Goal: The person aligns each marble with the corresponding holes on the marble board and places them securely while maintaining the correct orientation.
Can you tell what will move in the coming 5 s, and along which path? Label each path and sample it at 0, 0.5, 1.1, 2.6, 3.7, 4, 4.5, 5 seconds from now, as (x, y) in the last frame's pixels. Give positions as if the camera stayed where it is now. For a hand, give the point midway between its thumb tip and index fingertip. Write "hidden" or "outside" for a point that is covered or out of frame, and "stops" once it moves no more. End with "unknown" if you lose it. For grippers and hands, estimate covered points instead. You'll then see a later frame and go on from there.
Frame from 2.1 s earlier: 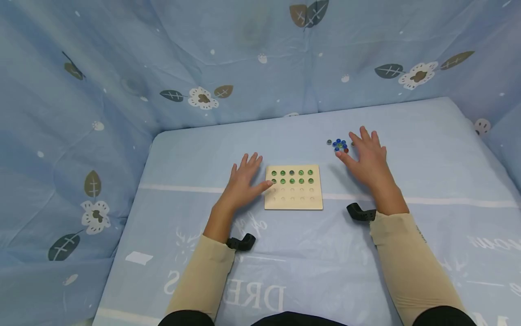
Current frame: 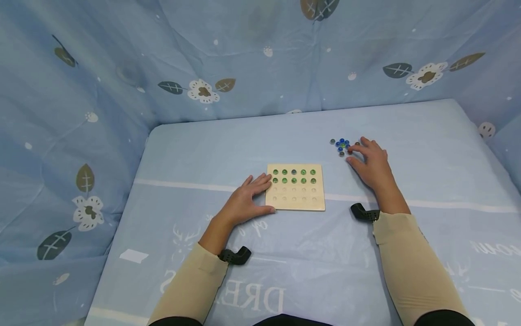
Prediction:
red-brown glass marble: (350, 151) (353, 154) (352, 155) (352, 156) (313, 180) (314, 185) stops
right hand: (347, 154) (350, 155) (350, 156) (350, 156) (311, 183) (310, 188) (310, 191) unknown

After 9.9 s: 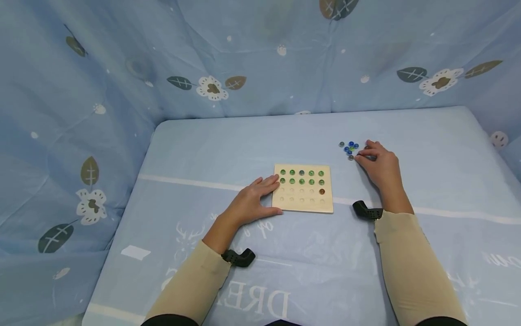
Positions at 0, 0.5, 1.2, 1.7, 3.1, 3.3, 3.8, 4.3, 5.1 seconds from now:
blue glass marble: (357, 155) (358, 156) (352, 151) (324, 170) (312, 190) stops
right hand: (357, 155) (357, 157) (350, 149) (321, 170) (307, 193) (307, 192) (312, 176) (331, 158) (350, 155)

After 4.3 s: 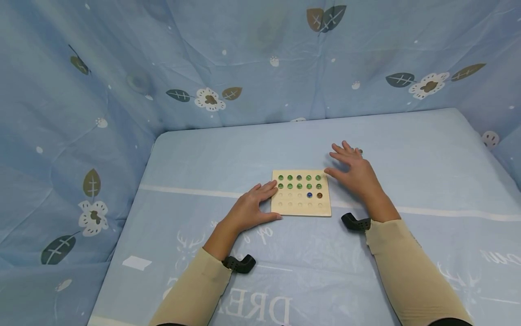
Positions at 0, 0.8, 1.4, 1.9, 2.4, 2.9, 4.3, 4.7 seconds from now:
amber glass marble: (346, 161) (346, 161) (346, 161) (346, 162) (346, 162) (344, 160) (305, 185) (300, 191)
right hand: (326, 162) (344, 158) (344, 161) (344, 163) (344, 162) (344, 161) (301, 186) (296, 194)

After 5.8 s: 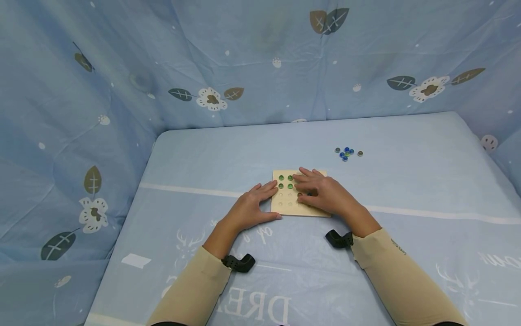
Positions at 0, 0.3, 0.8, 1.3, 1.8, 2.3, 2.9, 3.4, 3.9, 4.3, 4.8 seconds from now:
amber glass marble: (360, 153) (360, 153) (360, 153) (360, 153) (360, 153) (360, 153) (358, 154) (357, 155) (356, 155) (357, 154) (331, 155)
right hand: (293, 193) (294, 188) (313, 167) (350, 152) (357, 148) (360, 149) (357, 152) (356, 154) (357, 154) (356, 152) (328, 155)

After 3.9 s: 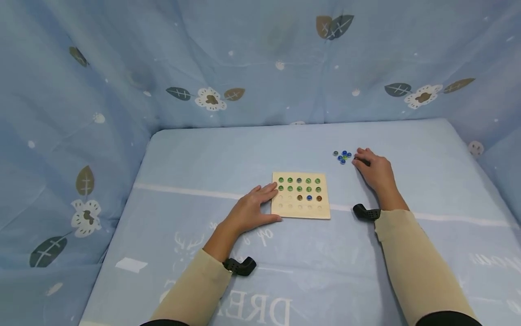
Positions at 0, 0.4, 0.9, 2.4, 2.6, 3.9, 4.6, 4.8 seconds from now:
amber glass marble: (355, 158) (355, 157) (332, 158) (289, 195) stops
right hand: (354, 157) (354, 155) (328, 158) (286, 200) (286, 199) (332, 147) (349, 150) (348, 151)

